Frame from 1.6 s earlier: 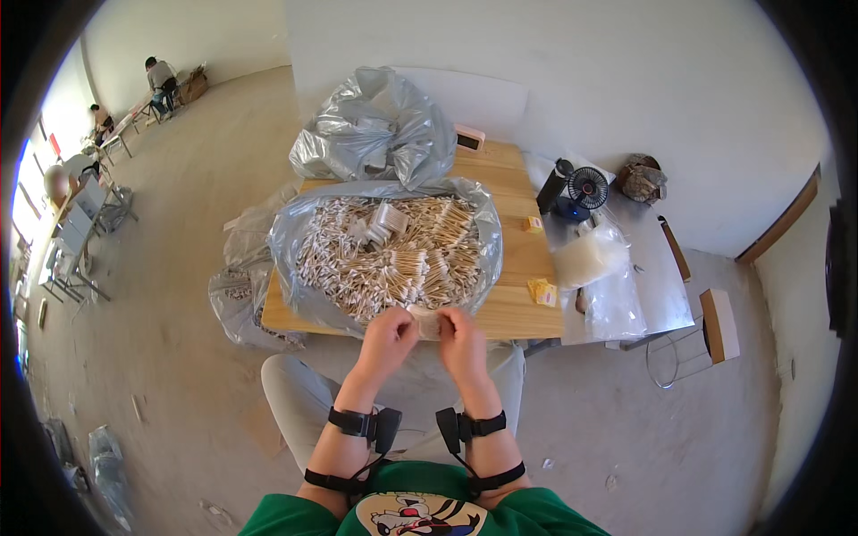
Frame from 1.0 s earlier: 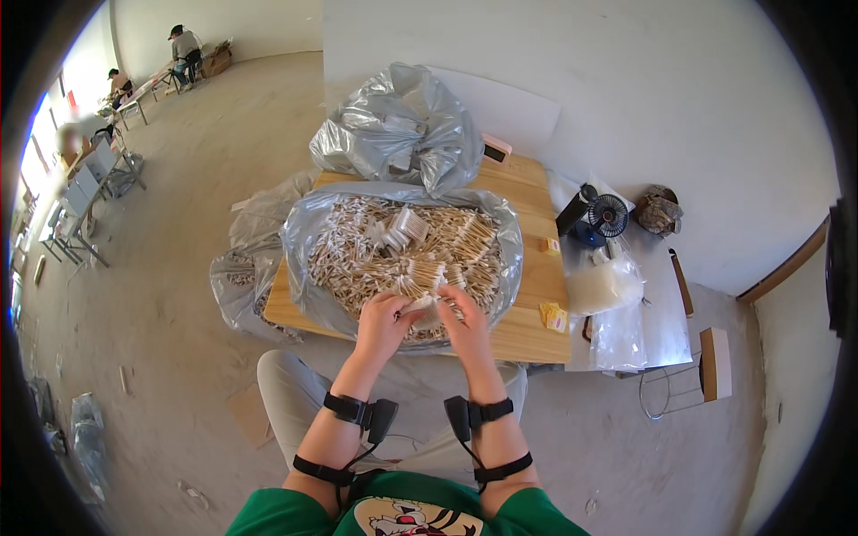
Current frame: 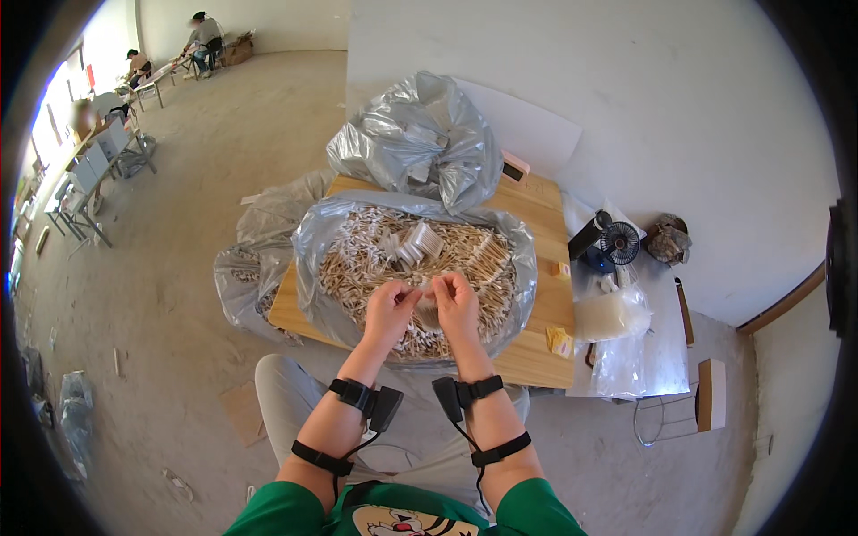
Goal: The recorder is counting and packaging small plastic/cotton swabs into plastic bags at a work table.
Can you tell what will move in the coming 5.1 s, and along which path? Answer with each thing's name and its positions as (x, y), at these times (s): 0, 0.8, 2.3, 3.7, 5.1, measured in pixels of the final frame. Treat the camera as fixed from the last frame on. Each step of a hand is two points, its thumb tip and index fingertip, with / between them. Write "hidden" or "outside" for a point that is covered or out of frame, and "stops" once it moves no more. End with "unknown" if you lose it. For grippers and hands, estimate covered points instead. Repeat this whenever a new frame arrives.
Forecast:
small clear plastic swab bag: (426, 308) (426, 310) (435, 317) (435, 312) (511, 358)
left hand: (420, 295)/(414, 294) (402, 292)/(400, 302) (425, 287)/(420, 284) (395, 288)/(400, 298) (489, 336)/(485, 345)
right hand: (437, 279)/(435, 284) (455, 299)/(451, 308) (446, 313)/(437, 313) (561, 342)/(558, 335) (520, 358)/(518, 364)

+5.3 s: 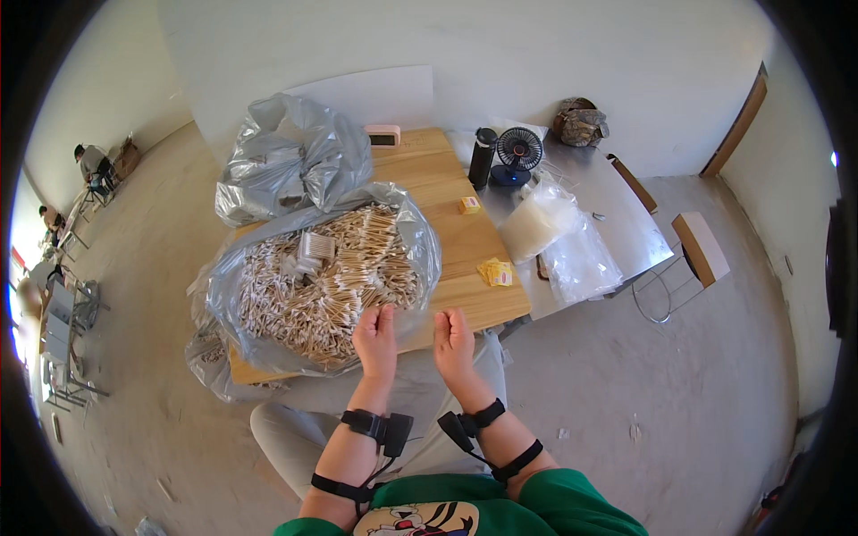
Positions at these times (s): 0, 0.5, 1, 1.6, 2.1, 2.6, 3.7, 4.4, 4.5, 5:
small clear plastic swab bag: (413, 323) (460, 302) (459, 296) (460, 292) (462, 299) stops
small clear plastic swab bag: (288, 265) (288, 265) (294, 267) (280, 261) (351, 357) (344, 371) (342, 349) (355, 338) (348, 334) (341, 314)
left hand: (389, 305)/(390, 320) (322, 309)/(335, 321) (310, 268)/(300, 264) (282, 272)/(280, 278) (350, 337)/(345, 335) (341, 343)/(352, 347) (357, 359)/(350, 364) (343, 339)/(341, 337) (343, 335)/(334, 334) (340, 302)/(335, 304)
right hand: (440, 314)/(441, 320) (481, 295)/(491, 290) (442, 306)/(452, 282) (457, 300)/(468, 281) (360, 338)/(360, 330) (356, 356)/(351, 348) (371, 347)/(365, 336) (386, 334)/(376, 324) (381, 327)/(375, 315) (348, 291)/(349, 292)

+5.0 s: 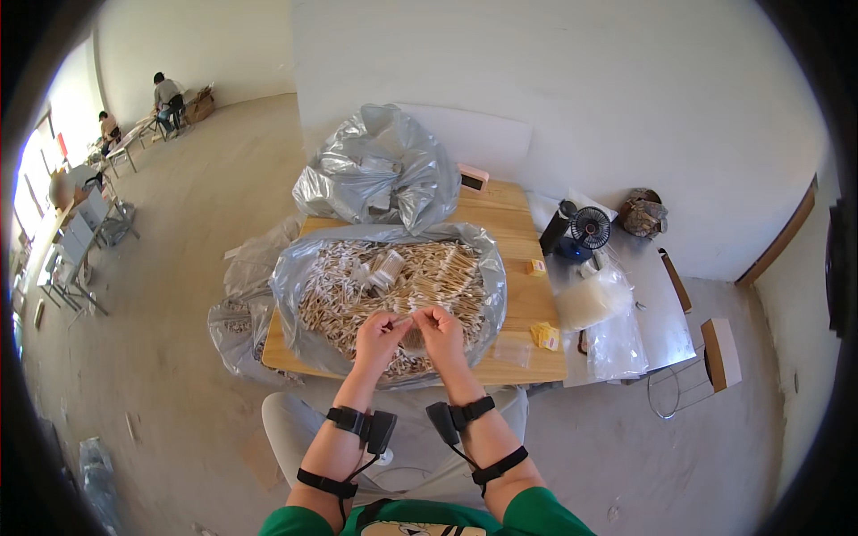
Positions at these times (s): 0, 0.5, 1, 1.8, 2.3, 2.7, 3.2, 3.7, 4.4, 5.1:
small clear plastic swab bag: (412, 335) (411, 324) (415, 334) (393, 319) (380, 322) (374, 345) (423, 355) (509, 345) stops
small yellow label card: hidden hidden hidden hidden (417, 340) (519, 335) (544, 336) hidden hidden hidden
left hand: (407, 323)/(401, 323) (393, 309)/(393, 315) (395, 316)/(388, 330) (375, 298)/(367, 308) (356, 300)/(353, 315) (344, 321)/(353, 337) (393, 326)/(400, 343) (430, 333)/(434, 351) (376, 302)/(371, 309) (381, 277)/(369, 277)
right hand: (418, 315)/(418, 316) (437, 324)/(426, 325) (439, 320)/(432, 328) (423, 320)/(416, 322) (427, 338)/(426, 334) (518, 349)/(519, 334) (541, 349)/(541, 337) (506, 349)/(510, 338) (525, 351)/(536, 342) (508, 386)/(514, 376)

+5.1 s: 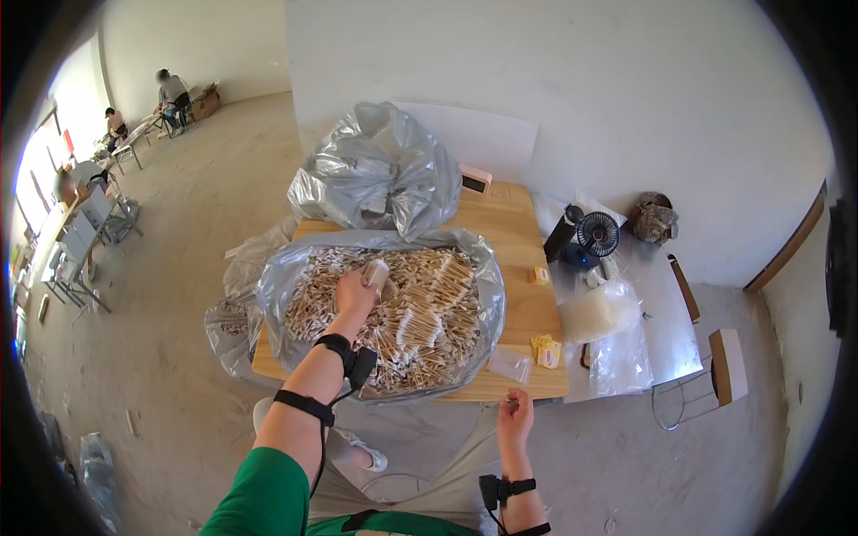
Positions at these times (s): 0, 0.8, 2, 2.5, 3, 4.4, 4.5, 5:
small clear plastic swab bag: (374, 276) (421, 372) (407, 380) (415, 388) (411, 393) (382, 339) (384, 343) (389, 360)
small yellow label card: hidden hidden hidden hidden hidden (386, 340) (387, 342) (393, 360)
left hand: (374, 285)/(362, 284) (399, 378)/(402, 385) (408, 393)/(399, 396) (408, 394)/(401, 396) (411, 399)/(400, 396) (365, 338)/(360, 349) (366, 339)/(363, 350) (372, 342)/(367, 357)
right hand: (504, 402)/(511, 393) (429, 365)/(441, 349) (414, 398)/(419, 384) (433, 391)/(442, 378) (432, 389)/(429, 383) (419, 336)/(417, 335) (420, 338)/(412, 343) (415, 341)/(416, 346)

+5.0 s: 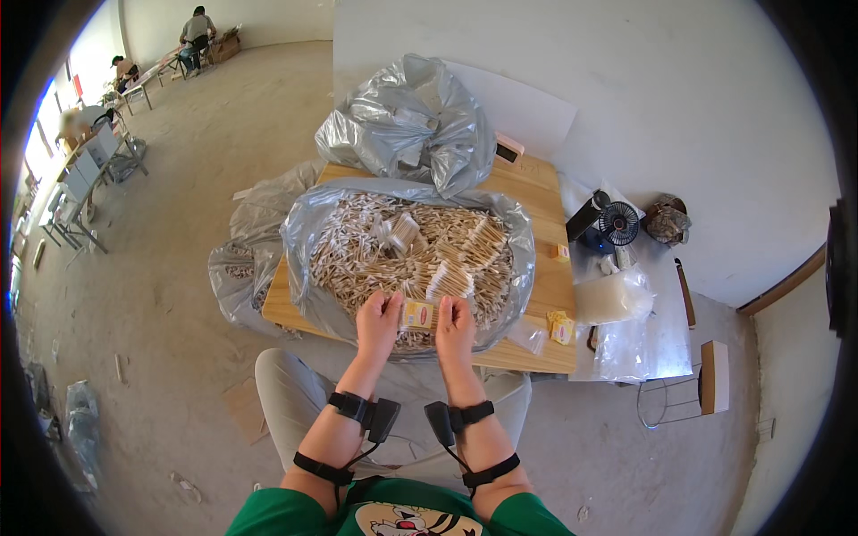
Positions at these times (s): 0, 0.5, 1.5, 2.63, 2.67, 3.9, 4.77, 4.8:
small clear plastic swab bag: (418, 315) (400, 295) (340, 299) (456, 343) (457, 343) (523, 334) stops
small yellow label card: (418, 315) (401, 295) (400, 279) (563, 324) (562, 324) hidden hidden hidden
left hand: (399, 295)/(390, 310) (369, 277)/(359, 293) (318, 283)/(315, 298) (446, 319)/(440, 332) (447, 320)/(441, 332) (471, 328)/(466, 334) (422, 296)/(431, 279) (415, 295)/(424, 278)
right hand: (444, 298)/(442, 303) (438, 276)/(440, 295) (409, 289)/(408, 274) (559, 336)/(559, 334) (562, 335)/(562, 333) (531, 345)/(541, 337) (471, 322)/(475, 305) (465, 317)/(469, 300)

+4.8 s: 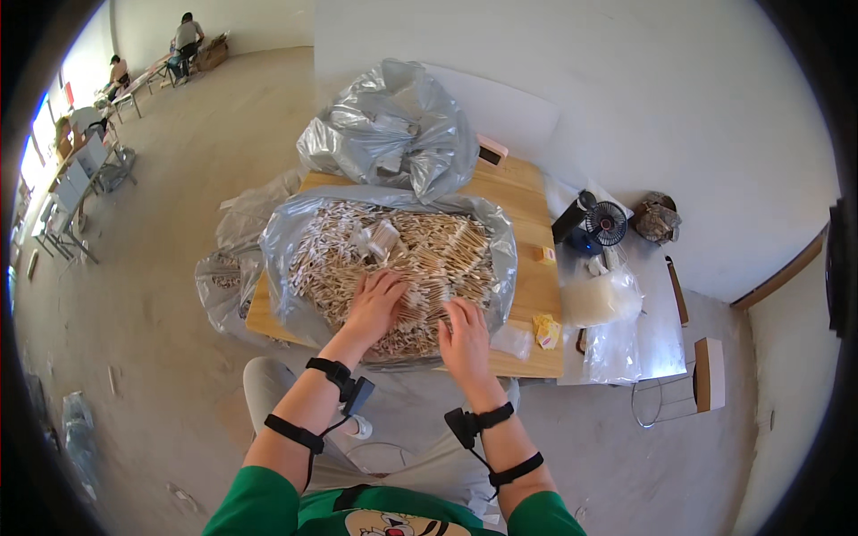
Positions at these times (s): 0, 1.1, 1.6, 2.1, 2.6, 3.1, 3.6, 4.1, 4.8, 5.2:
small clear plastic swab bag: (383, 237) (383, 237) (385, 227) (433, 252) (430, 308) (417, 334) (406, 339) (415, 352) (417, 341) (416, 335)
left hand: (396, 303)/(404, 286) (368, 290)/(362, 265) (372, 291)/(366, 265) (375, 290)/(365, 263) (391, 298)/(380, 274) (406, 332)/(411, 346) (409, 348)/(402, 357) (415, 357)/(406, 361) (415, 366)/(406, 366) (405, 337)/(400, 333)
right hand: (446, 325)/(450, 307) (420, 278)/(411, 263) (390, 252)/(392, 240) (443, 255)/(456, 247) (452, 304)/(457, 307) (419, 349)/(419, 346) (419, 356)/(420, 345) (425, 356)/(430, 348) (442, 350)/(440, 340) (442, 342)/(442, 330)

